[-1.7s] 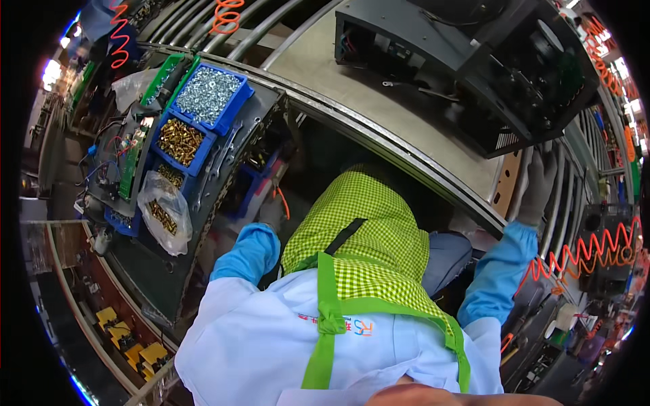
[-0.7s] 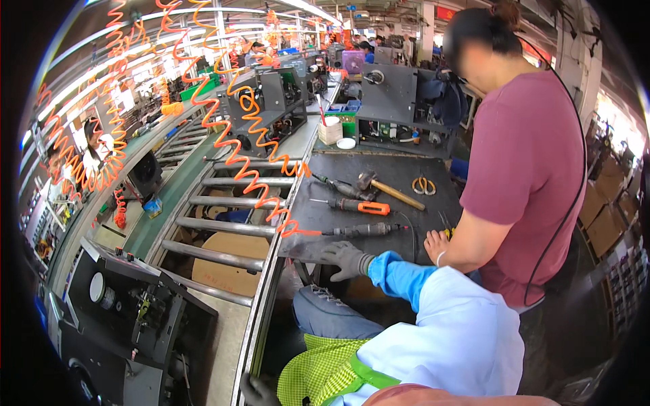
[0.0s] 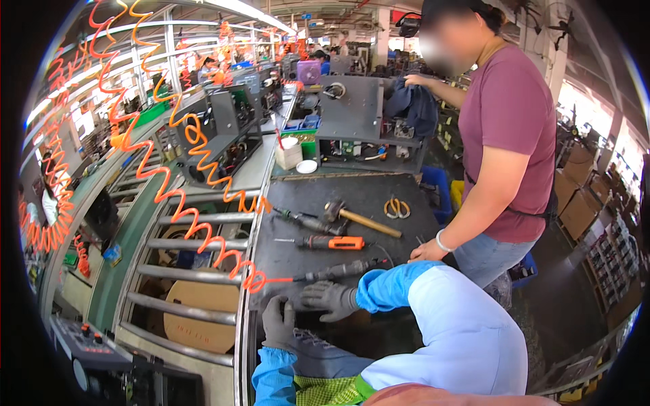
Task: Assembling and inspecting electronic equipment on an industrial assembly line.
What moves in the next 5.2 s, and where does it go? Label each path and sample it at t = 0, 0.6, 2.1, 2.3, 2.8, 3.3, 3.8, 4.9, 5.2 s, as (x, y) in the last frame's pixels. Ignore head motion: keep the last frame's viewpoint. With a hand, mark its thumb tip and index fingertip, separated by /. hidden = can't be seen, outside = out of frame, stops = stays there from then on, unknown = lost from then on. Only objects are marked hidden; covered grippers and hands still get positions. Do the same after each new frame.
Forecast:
left hand: (288, 304)/(286, 299) (288, 285)/(293, 290) (283, 283)/(288, 290) (284, 283)/(288, 290) (283, 284)/(289, 289) (281, 283)/(287, 288) stops

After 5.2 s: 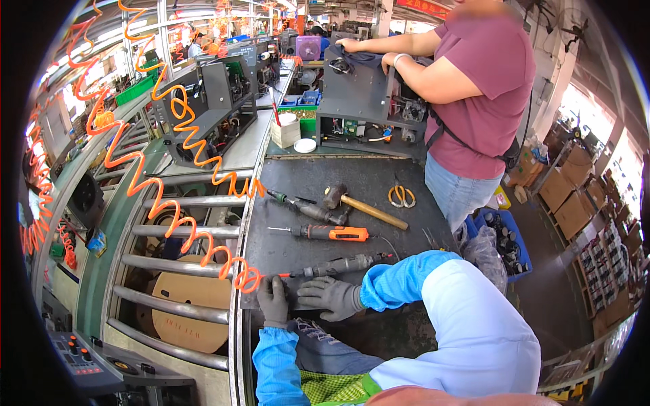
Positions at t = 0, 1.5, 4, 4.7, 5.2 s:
dark gray machine chassis: (117, 371) (117, 371) (123, 338) (128, 309) (125, 302)
beige pallet board: (200, 382) (200, 382) (218, 370) (203, 327) (202, 327)
left hand: (277, 279)/(280, 280) (277, 347)/(275, 341) unknown
right hand: (325, 316)/(301, 302) (327, 305)/(306, 291) (359, 256)/(358, 238) (402, 285)/(402, 261) (402, 288)/(402, 265)

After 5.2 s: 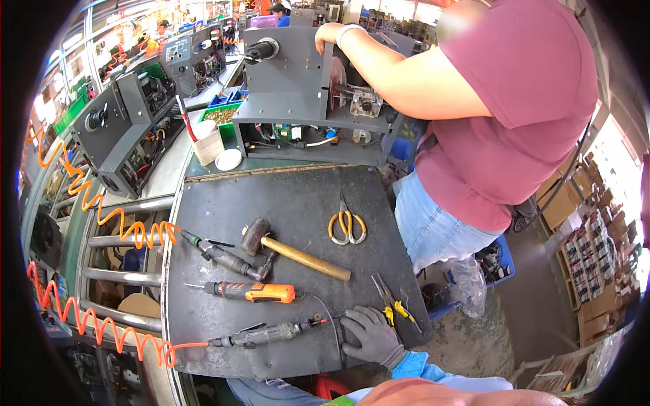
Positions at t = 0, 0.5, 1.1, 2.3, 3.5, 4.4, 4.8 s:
beige pallet board: (154, 381) (170, 396) outside outside stops
small yellow-handled tools: (394, 309) (394, 309) (380, 298) (343, 246) (347, 248) (351, 251) (354, 251)
left hand: (129, 299)/(118, 300) (132, 403)/outside unknown
right hand: (346, 347)/(345, 320) (361, 329)/(357, 311) (382, 311)/(392, 290) (351, 259)/(350, 239) (352, 262)/(358, 238) stops

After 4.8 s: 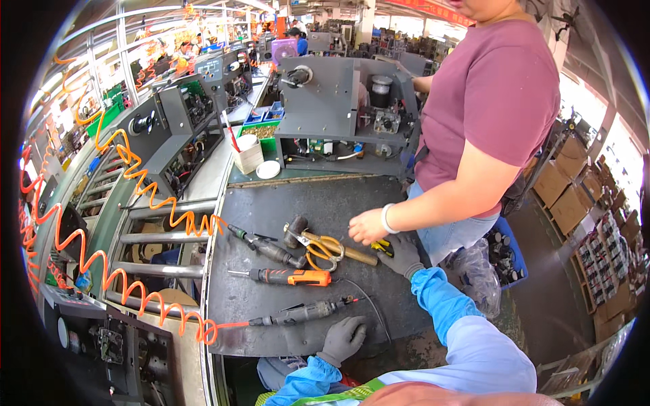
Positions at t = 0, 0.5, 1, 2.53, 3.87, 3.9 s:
small yellow-handled tools: (381, 246) (371, 255) stops
orange-handled scissors: (319, 246) (319, 246) (311, 248) (296, 204) stops
wooden-handled mallet: (333, 247) (333, 247) (333, 247) (315, 214) (306, 205) (306, 205)
left hand: (364, 327)/(364, 319) (350, 326)/(350, 318) (338, 328)/(335, 321) stops
right hand: (380, 254)/(388, 237) (398, 238)/(402, 227) (326, 256)/(326, 241) (335, 237)/(345, 227) (305, 242)/(300, 232) (305, 244)/(299, 232)

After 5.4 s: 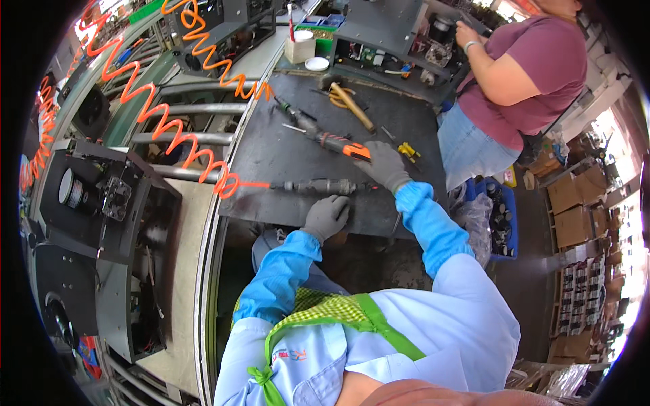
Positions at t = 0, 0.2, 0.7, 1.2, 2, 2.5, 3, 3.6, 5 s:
orange electric screwdriver: (342, 146) (412, 137) stops
left hand: (349, 208)/(348, 201) (348, 210)/(347, 204) (347, 212)/(347, 203) (346, 213)/(346, 204) (347, 211)/(347, 204) (363, 207)/(364, 201) (369, 209)/(370, 201) (366, 208)/(368, 202) (387, 228)/(387, 219)
right hand: (359, 163)/(369, 148) (411, 159)/(425, 151) (420, 156)/(430, 147) (395, 159)/(406, 150) (384, 169)/(390, 168) (377, 159)/(382, 158) stops

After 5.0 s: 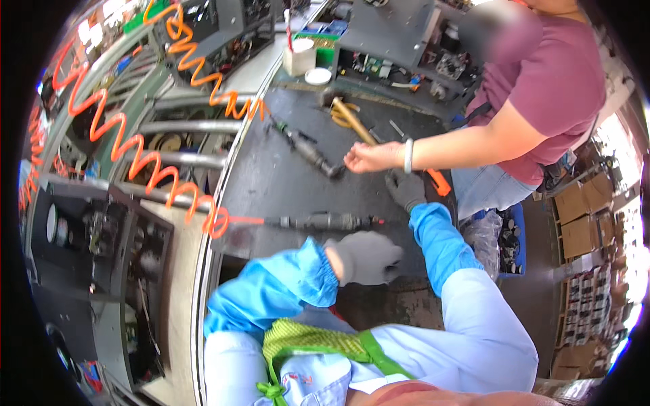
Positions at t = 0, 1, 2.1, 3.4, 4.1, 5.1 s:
orange electric screwdriver: (435, 177) (435, 177) (435, 177) (435, 177) (416, 205) (424, 252)
left hand: (395, 268)/(395, 257) (383, 270)/(367, 261) (363, 238)/(364, 231) (229, 96)/(250, 95) (354, 230)/(357, 223) (375, 193)/(385, 201)
right hand: (386, 177)/(393, 175) (389, 173)/(398, 174) (385, 175)/(392, 174) (383, 178)/(387, 172) (381, 199)/(387, 186) (380, 294)/(373, 275)

